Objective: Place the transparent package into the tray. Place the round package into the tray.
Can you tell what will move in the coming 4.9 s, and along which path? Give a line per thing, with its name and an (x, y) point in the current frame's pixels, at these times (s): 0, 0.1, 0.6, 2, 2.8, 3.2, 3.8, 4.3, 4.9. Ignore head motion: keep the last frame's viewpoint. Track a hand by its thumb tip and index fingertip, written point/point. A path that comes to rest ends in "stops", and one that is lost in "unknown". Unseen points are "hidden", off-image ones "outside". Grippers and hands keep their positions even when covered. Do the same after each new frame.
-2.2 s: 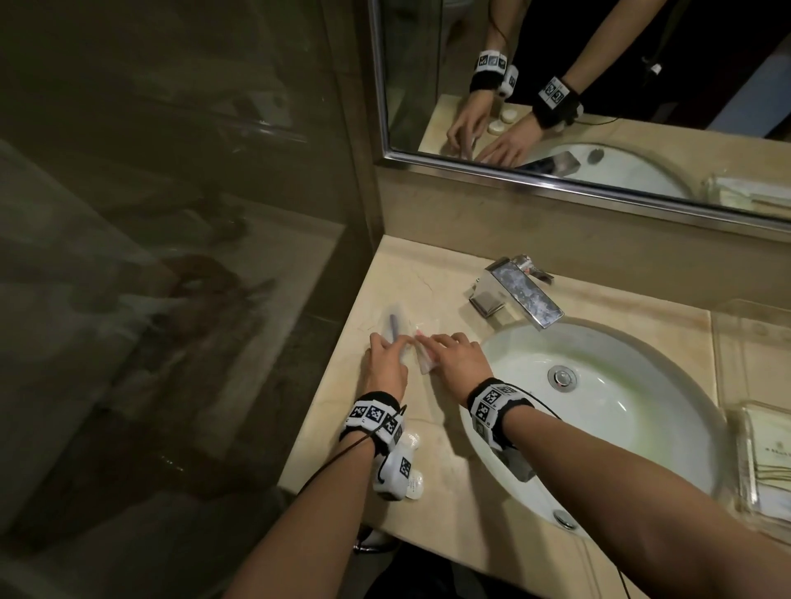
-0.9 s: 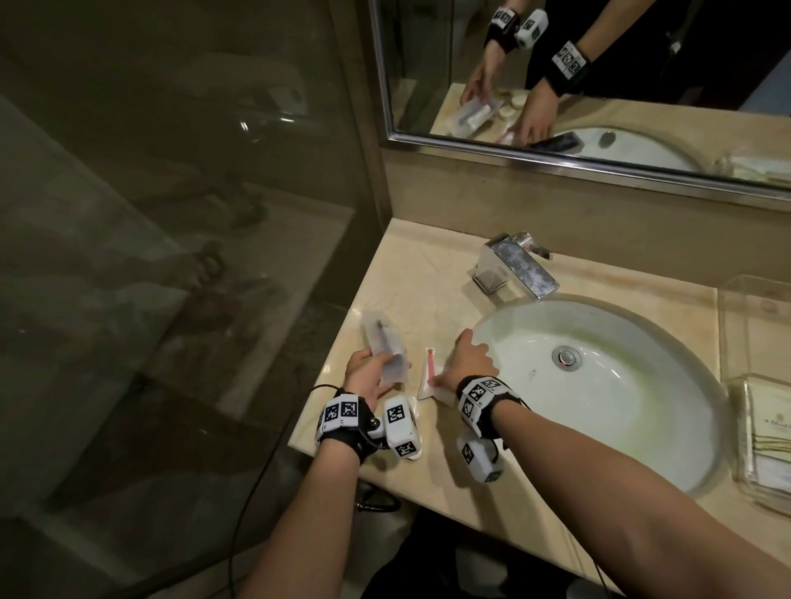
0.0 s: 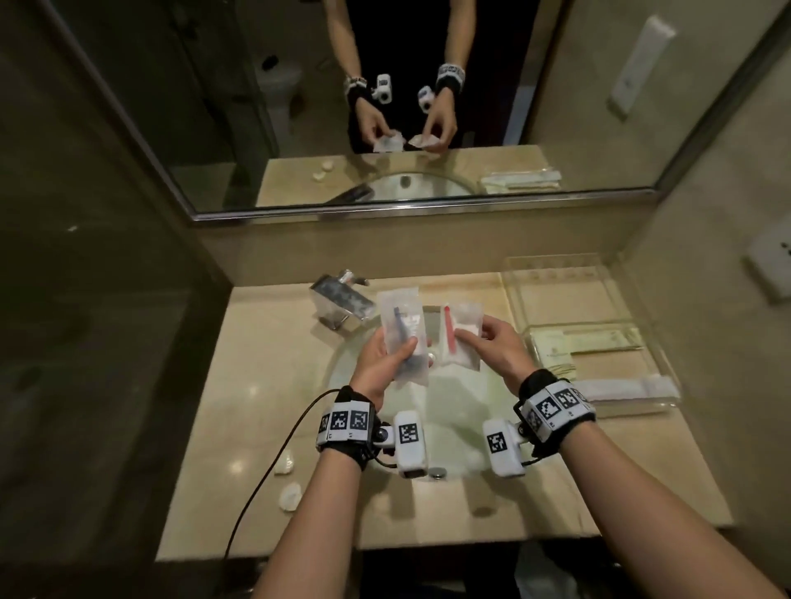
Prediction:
transparent package with dark blue item: (403, 331) (437, 336) (565, 330) (592, 368) stops
transparent package with pink item: (461, 335) (496, 336) (654, 367) (644, 353) (641, 341) (622, 353) (615, 366) stops
left hand: (417, 342)/(411, 329) (451, 340)/(442, 329) (574, 320)/(583, 344) (639, 345)/(629, 344) (588, 326)/(596, 324) (604, 345)/(602, 339) (590, 354)/(595, 349) (596, 353)/(596, 347) (405, 378)/(409, 371)
right hand: (453, 332)/(454, 325) (492, 333)/(491, 329) (661, 365)/(660, 360) (658, 353)/(658, 348) (660, 342)/(667, 335) (651, 353)/(655, 348) (654, 370)/(657, 367) (663, 368)/(660, 360) (469, 340)/(465, 337)

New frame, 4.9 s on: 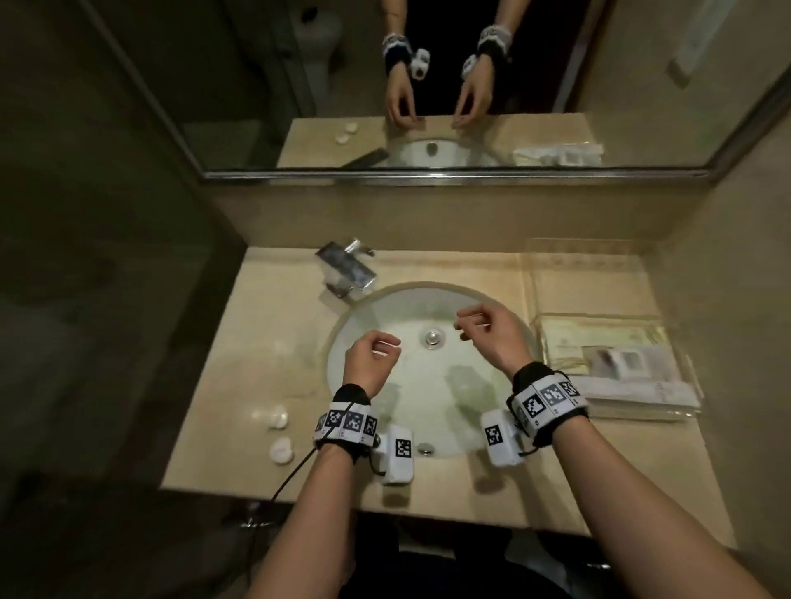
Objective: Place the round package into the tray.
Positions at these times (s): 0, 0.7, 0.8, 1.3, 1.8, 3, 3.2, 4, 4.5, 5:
small round white package: (282, 451) (282, 451) (279, 447) (277, 447) (284, 373) (577, 353) (582, 360) (595, 334) stops
small round white package: (278, 417) (260, 420) (260, 420) (264, 415) (295, 350) (658, 369) (645, 374) (629, 335) (626, 333) (623, 334)
left hand: (399, 353)/(403, 346) (292, 452)/(255, 438) (294, 456)/(259, 438) (288, 459)/(267, 441) (295, 383)/(285, 363) (582, 360)/(574, 348) (584, 368)/(584, 354) (598, 339)/(597, 326) (606, 335)/(594, 327) (605, 338)/(597, 324)
right hand: (469, 321)/(465, 318) (292, 412)/(277, 403) (287, 421)/(269, 408) (281, 426)/(269, 412) (307, 351)/(303, 343) (660, 368)/(662, 367) (646, 372)/(650, 372) (636, 339)/(633, 337) stops

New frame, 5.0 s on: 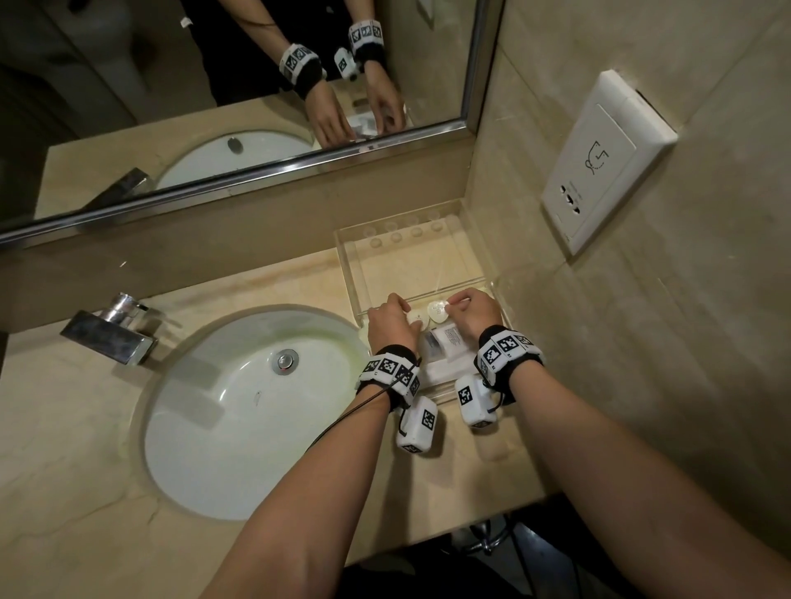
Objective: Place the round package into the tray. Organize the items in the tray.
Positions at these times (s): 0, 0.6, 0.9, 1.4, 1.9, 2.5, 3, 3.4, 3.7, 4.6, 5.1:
left hand: (421, 322)/(410, 310) (420, 322)/(410, 310) (414, 325)/(403, 315) (362, 344)/(362, 341) (374, 350)/(377, 334) (374, 363)/(360, 363) (386, 409)/(381, 401) (391, 402)/(384, 403) (386, 407)/(377, 400) (399, 374)/(396, 353) (399, 364)/(402, 334)
right hand: (450, 308)/(450, 305) (445, 314)/(448, 303) (443, 316)/(450, 304) (398, 345)/(407, 331) (393, 360)/(399, 330) (437, 344)/(445, 343) (470, 386)/(477, 404) (466, 381)/(471, 392) (468, 378)/(470, 382) (431, 387)/(426, 371) (450, 348)/(461, 325)

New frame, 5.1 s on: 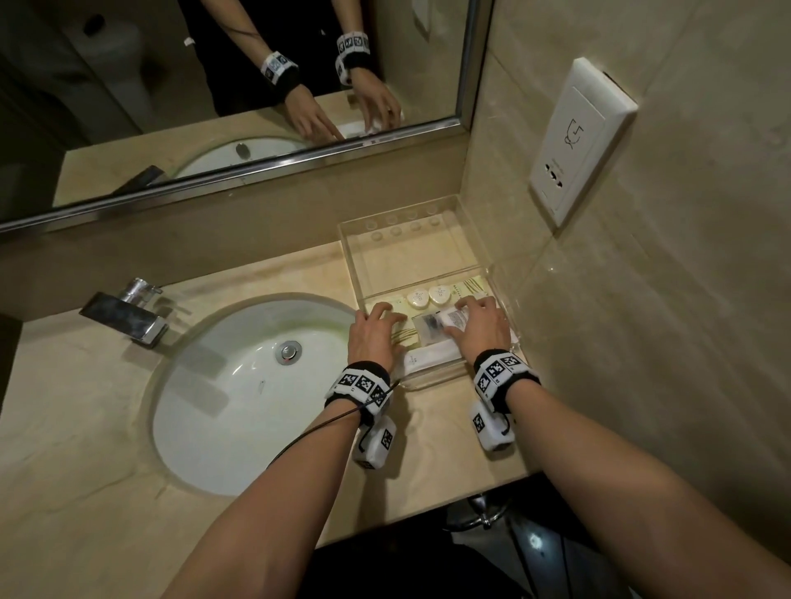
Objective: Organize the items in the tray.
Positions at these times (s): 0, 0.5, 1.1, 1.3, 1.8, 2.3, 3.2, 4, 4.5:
transparent package with pink item: (455, 319) (461, 316) (470, 314) (473, 313) (481, 311) (481, 311) (454, 321) stops
left hand: (400, 344)/(402, 316) (433, 334)/(437, 323) (420, 316)/(423, 293) (409, 317)/(424, 292) (387, 339)/(377, 316) (397, 347)/(390, 328) (400, 373)/(417, 354) (416, 371)/(415, 356) (407, 369)/(411, 351)
right hand: (448, 329)/(458, 308) (448, 323)/(471, 306) (436, 302)/(443, 284) (437, 302)/(438, 286) (401, 329)/(412, 314) (425, 325)/(424, 317) (447, 336)/(454, 306) (454, 325)/(458, 305) (452, 319)/(465, 308)

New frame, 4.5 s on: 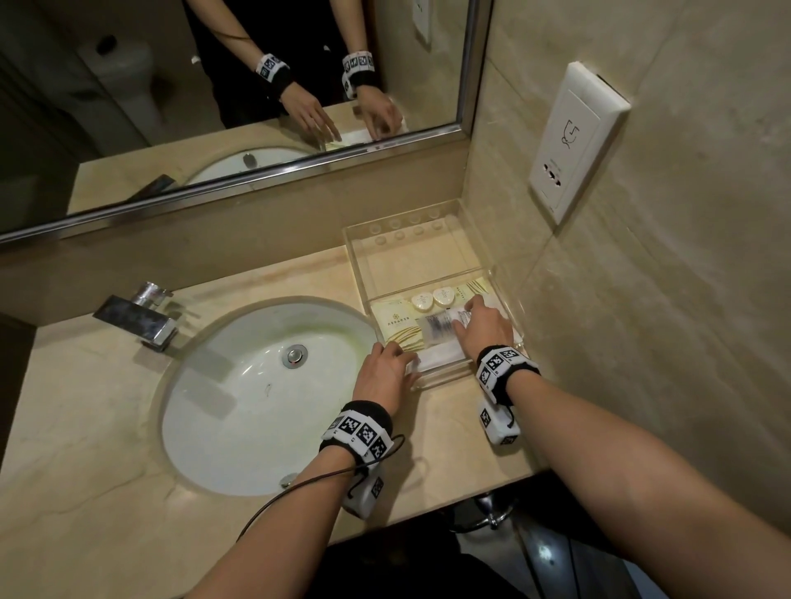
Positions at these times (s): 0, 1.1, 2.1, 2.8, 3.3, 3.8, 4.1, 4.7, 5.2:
transparent package with pink item: (459, 319) (467, 305) stops
pale yellow printed packet: (399, 322) (399, 322) (399, 322) (399, 322) (396, 311) (391, 303) (392, 305) (389, 293) (393, 298)
left hand: (413, 369)/(416, 351) (395, 373)/(389, 371) (391, 365)/(383, 348) (397, 311)/(375, 328) (412, 321)/(376, 328) (409, 325)/(379, 329) (399, 316)/(376, 329) (412, 331)/(399, 303) (413, 334)/(402, 309)
right hand: (457, 320)/(469, 309) (476, 355)/(485, 371) (472, 355)/(483, 348) (476, 348)/(486, 344) stops

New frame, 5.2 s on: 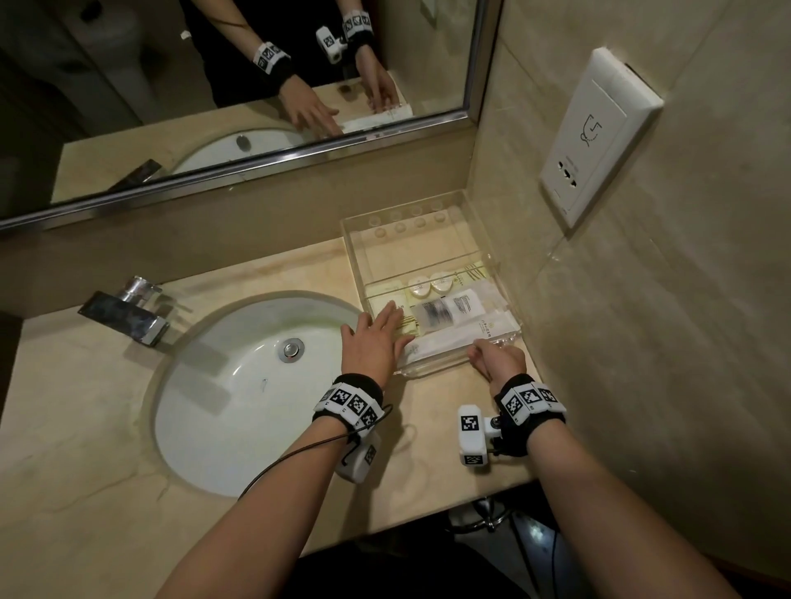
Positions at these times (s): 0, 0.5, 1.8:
pale yellow printed packet: (389, 305) (382, 276) (382, 276)
clear plastic tray: (444, 314) (439, 303) (428, 273)
left hand: (410, 335)/(399, 308) (416, 362)/(394, 307) (389, 329)/(368, 294)
right hand: (478, 346)/(488, 346) (472, 335)/(475, 333) (460, 302)/(463, 300)

